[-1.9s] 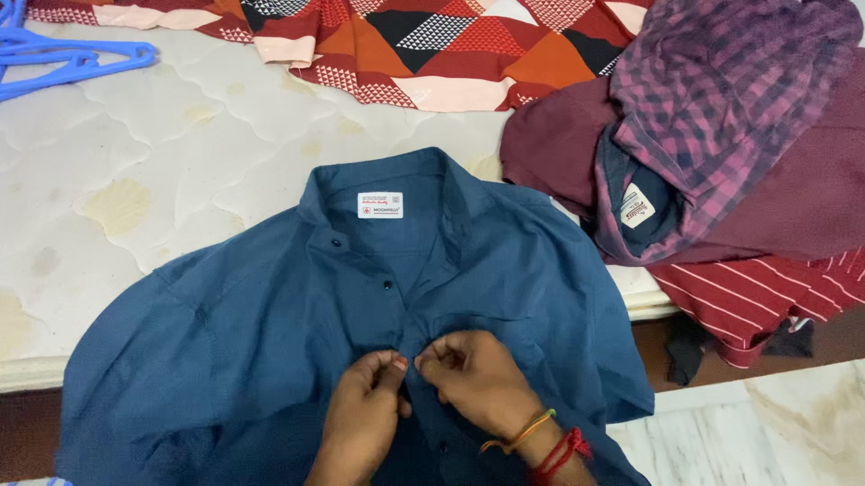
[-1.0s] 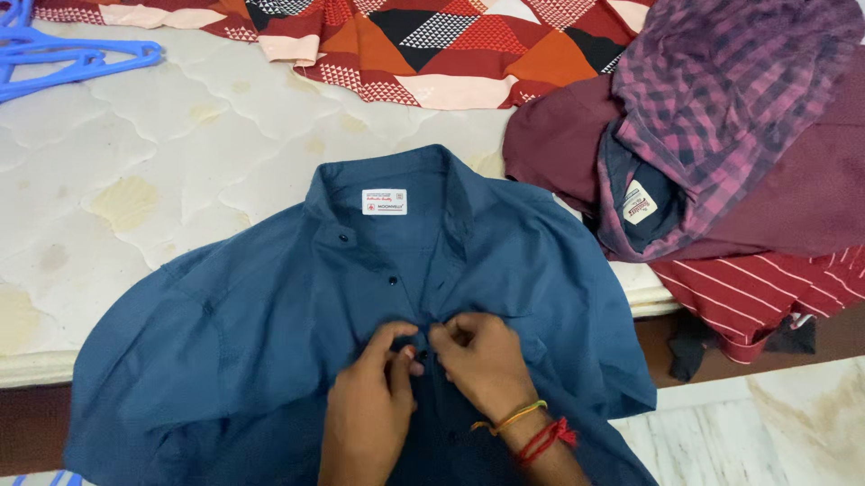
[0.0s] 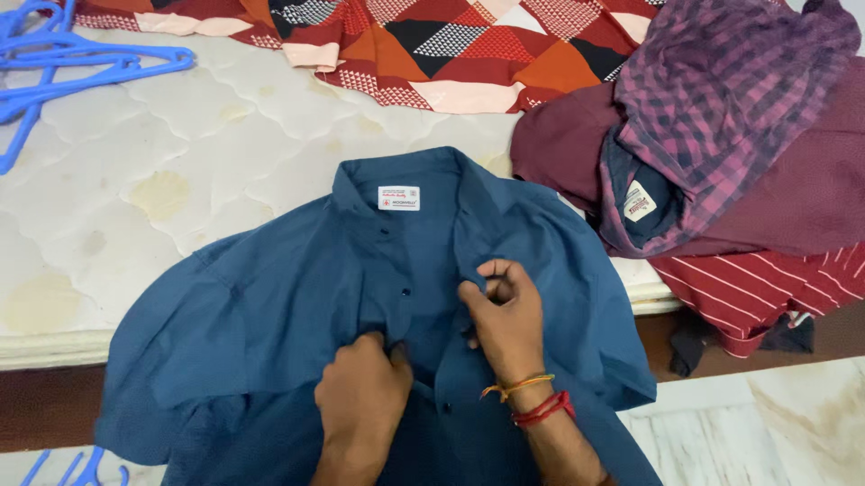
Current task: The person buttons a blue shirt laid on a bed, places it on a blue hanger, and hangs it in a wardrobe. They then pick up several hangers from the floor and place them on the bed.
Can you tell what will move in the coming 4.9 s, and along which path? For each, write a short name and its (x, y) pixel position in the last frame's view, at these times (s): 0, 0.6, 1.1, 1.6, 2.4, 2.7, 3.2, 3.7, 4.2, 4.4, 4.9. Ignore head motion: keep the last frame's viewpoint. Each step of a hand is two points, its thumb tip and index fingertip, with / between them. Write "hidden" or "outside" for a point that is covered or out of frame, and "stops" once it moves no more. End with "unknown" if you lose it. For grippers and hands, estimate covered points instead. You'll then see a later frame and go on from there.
blue button-up shirt: (399, 340) (396, 341) (403, 338) (400, 338) (399, 336) (402, 337) (401, 342) (400, 345) (398, 359) (397, 368) (395, 387)
left hand: (401, 342)/(380, 350) (319, 253)/(296, 261) (403, 348)/(382, 344) (396, 351)/(395, 351) (408, 341)/(408, 342) (410, 339)/(407, 340) (425, 369)/(412, 344) (418, 398)/(391, 398) (336, 331)/(324, 353) (350, 326)/(337, 353) (352, 334)/(349, 373)
right hand: (462, 284)/(478, 272) (527, 242)/(551, 239) (458, 345)/(449, 337) (420, 358)/(422, 347) (424, 349)/(423, 353) (420, 344)/(414, 346) (466, 309)/(466, 323) (490, 277)/(488, 311) (547, 294)/(561, 297) (531, 325)/(549, 294) (398, 435)/(401, 409)

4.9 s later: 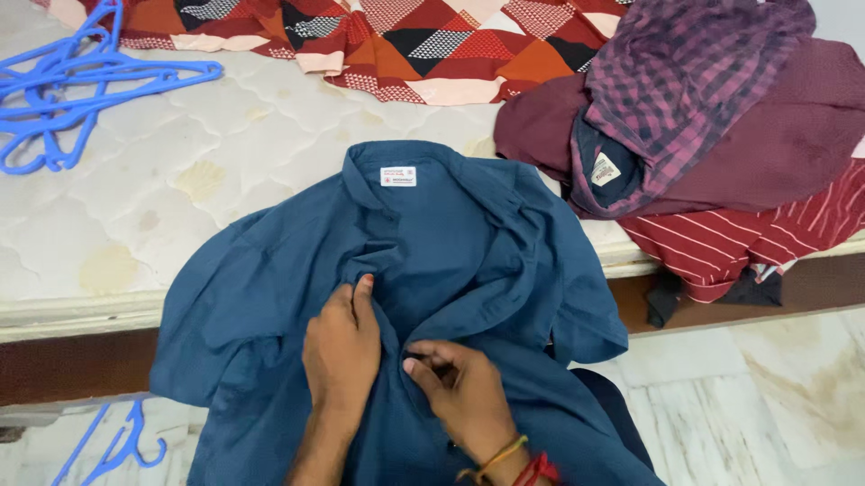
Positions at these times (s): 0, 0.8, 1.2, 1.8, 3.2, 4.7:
blue button-up shirt: (403, 327) (410, 335) (414, 340) (415, 331) (411, 368) (405, 400)
left hand: (365, 280)/(363, 316) (381, 316)/(357, 331) (426, 389)/(421, 394) (427, 378)/(428, 379) (447, 394)/(439, 376) (465, 433)/(461, 445)
right hand: (406, 366)/(409, 349) (417, 370)/(418, 383) (437, 375)/(437, 390) (443, 371)/(436, 378) (463, 357)/(457, 366) (508, 391)/(508, 385)

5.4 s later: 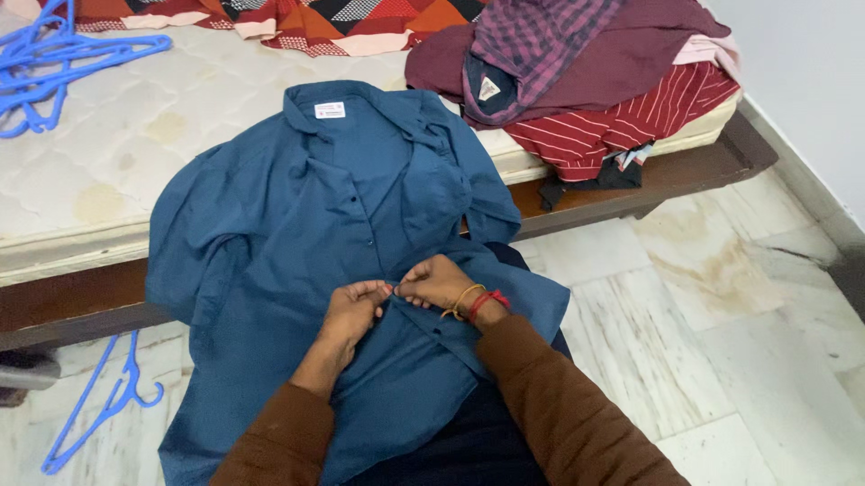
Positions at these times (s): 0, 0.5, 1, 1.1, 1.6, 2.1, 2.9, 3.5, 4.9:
left hand: (389, 288)/(393, 288) (385, 287)/(388, 285) (395, 284)/(400, 283) (408, 294)/(411, 299) (427, 316)/(432, 326) (423, 310)/(431, 326) (420, 309)/(426, 318) (423, 314)/(428, 334) (420, 317)/(426, 335)
right hand: (398, 289)/(403, 293) (394, 290)/(398, 295) (417, 268)/(417, 261) (423, 261)/(425, 255) (436, 312)/(439, 314) (438, 320)/(438, 318) (432, 322)/(436, 325) (433, 326)/(434, 326) (430, 329)/(433, 332)

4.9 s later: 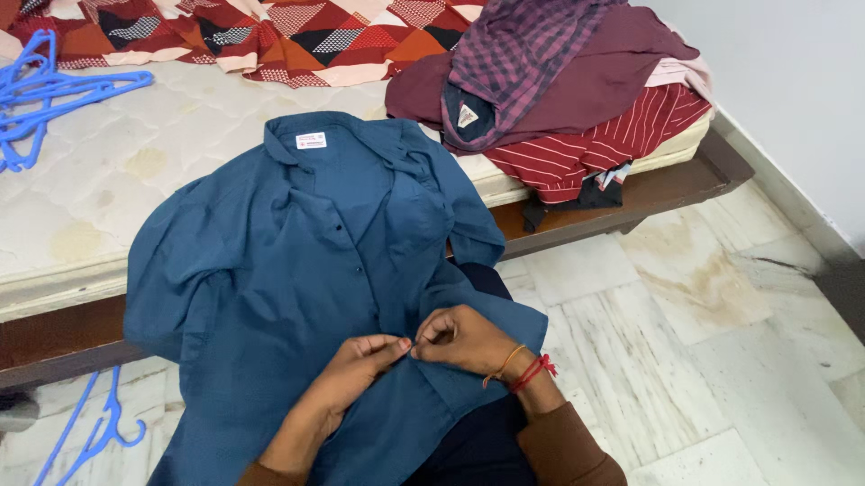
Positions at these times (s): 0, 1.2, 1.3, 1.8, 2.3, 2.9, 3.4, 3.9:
blue button-up shirt: (334, 300) (336, 293) (338, 290) (347, 284) (342, 296) (311, 219) stops
left hand: (406, 342)/(413, 359) (417, 395)/(395, 388) (407, 395)/(388, 400) unknown
right hand: (417, 353)/(420, 356) (431, 321)/(424, 306) (446, 304)/(441, 290) (674, 263)/(662, 251) (650, 328)/(652, 330) (439, 257)/(457, 242) (261, 234)/(246, 185) (89, 185)/(53, 130)

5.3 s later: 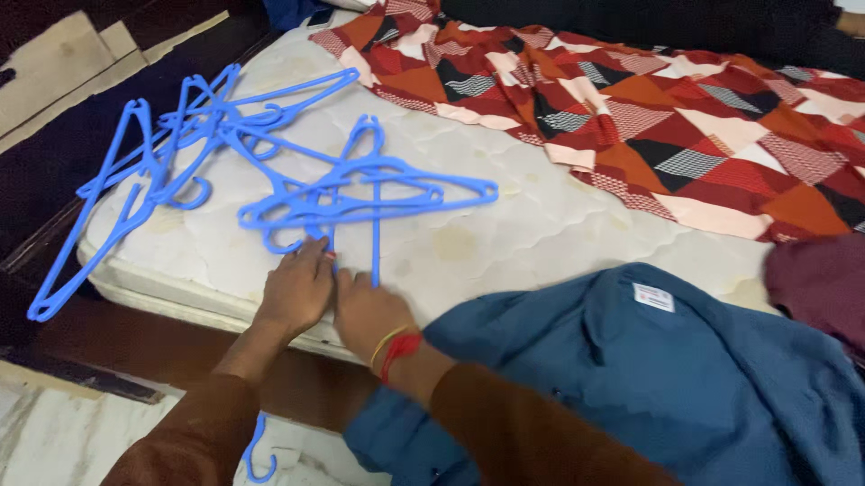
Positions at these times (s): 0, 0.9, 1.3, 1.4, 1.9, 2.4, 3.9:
blue button-up shirt: (622, 412) (622, 412) (622, 412) (622, 412) (622, 412) (622, 412) (629, 465)
blue plastic hanger: (372, 186) (387, 225) (421, 177) (430, 178) (521, 261) (638, 323) (682, 339)
blue plastic hanger: (351, 216) (372, 249) (338, 225) (335, 223) (369, 238) stops
blue plastic hanger: (318, 189) (360, 204) (340, 202) stops
left hand: (331, 258)/(324, 240) (373, 279)/(344, 301) (327, 258)/(315, 267) (309, 247)/(291, 253) (355, 232)/(375, 241) (461, 291)/(466, 294) (572, 420)/(564, 397)
right hand: (345, 305)/(350, 282) (445, 284)/(465, 233) (456, 262)/(494, 211) (467, 271)/(503, 216) (587, 335)/(602, 279) (702, 382)/(742, 328) (713, 385)/(689, 352)

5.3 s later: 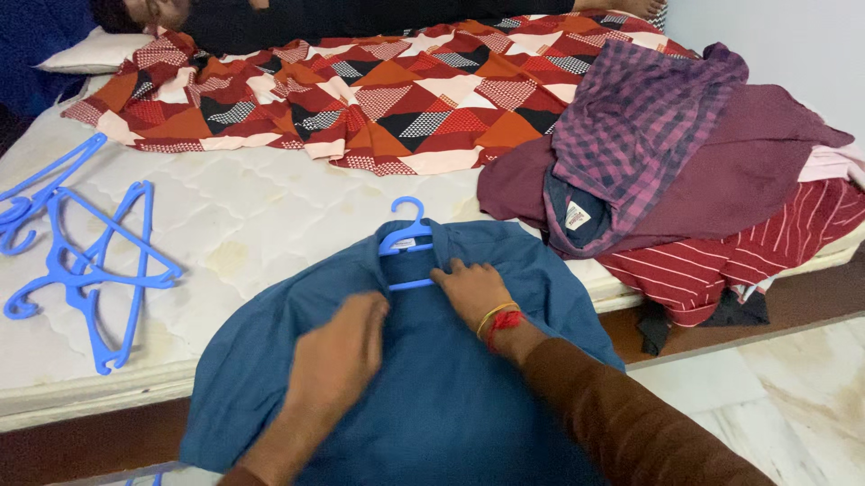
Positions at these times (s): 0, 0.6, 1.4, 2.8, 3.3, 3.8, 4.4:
blue button-up shirt: (412, 371) (411, 377) (404, 388) (404, 363) stops
left hand: (378, 315)/(375, 307) (402, 332)/(388, 305) (397, 309)/(398, 334) (408, 311)/(406, 309) (403, 308)/(401, 307) stops
right hand: (450, 285)/(433, 270) (423, 293)/(439, 253) (408, 306)/(425, 313) (426, 311)/(422, 312) (428, 309)/(437, 295) (420, 309)/(446, 260) (419, 315)/(439, 272)

